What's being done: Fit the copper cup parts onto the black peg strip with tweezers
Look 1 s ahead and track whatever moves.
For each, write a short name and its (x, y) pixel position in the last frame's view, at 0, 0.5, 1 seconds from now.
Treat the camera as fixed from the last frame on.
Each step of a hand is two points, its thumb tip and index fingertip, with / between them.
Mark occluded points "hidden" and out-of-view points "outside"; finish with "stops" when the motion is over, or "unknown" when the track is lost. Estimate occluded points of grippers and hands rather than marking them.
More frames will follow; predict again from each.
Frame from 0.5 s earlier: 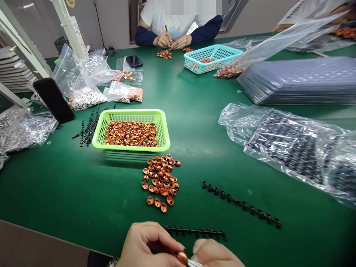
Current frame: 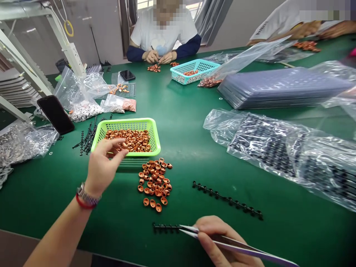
metal tweezers: hidden (228, 247) (195, 239)
left hand: (129, 155)/(127, 145) (144, 172)/(148, 172) (138, 175)/(145, 174)

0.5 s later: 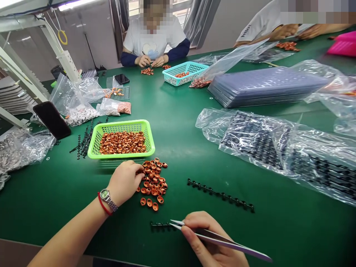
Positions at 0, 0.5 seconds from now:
metal tweezers: (220, 240) (190, 235)
right hand: (182, 225)/(181, 231) (162, 224)/(163, 232)

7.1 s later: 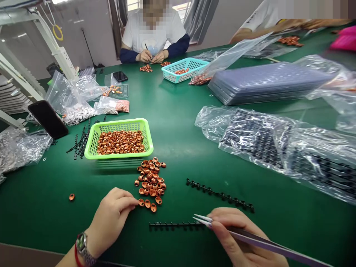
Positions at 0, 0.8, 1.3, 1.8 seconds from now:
metal tweezers: (256, 242) (204, 236) (178, 240) (260, 237)
black peg strip: (179, 225) (182, 217) (166, 228) (176, 224)
left hand: (130, 202)/(141, 207) (138, 224)/(141, 227) unknown
right hand: (216, 222)/(214, 231) (195, 218)/(194, 233) (170, 223)/(173, 235) (243, 217)/(223, 230)

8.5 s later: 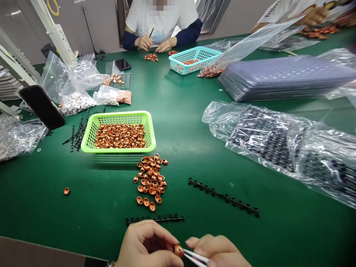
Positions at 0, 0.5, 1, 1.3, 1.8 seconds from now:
metal tweezers: hidden hidden (238, 235) (222, 230) (213, 247)
black peg strip: (155, 219) (155, 219) (155, 219) (168, 214) (166, 215)
left hand: outside/(179, 249) (90, 156)/(89, 143) (86, 191)/(83, 194) (167, 243)/(168, 246) (160, 229)/(166, 241)

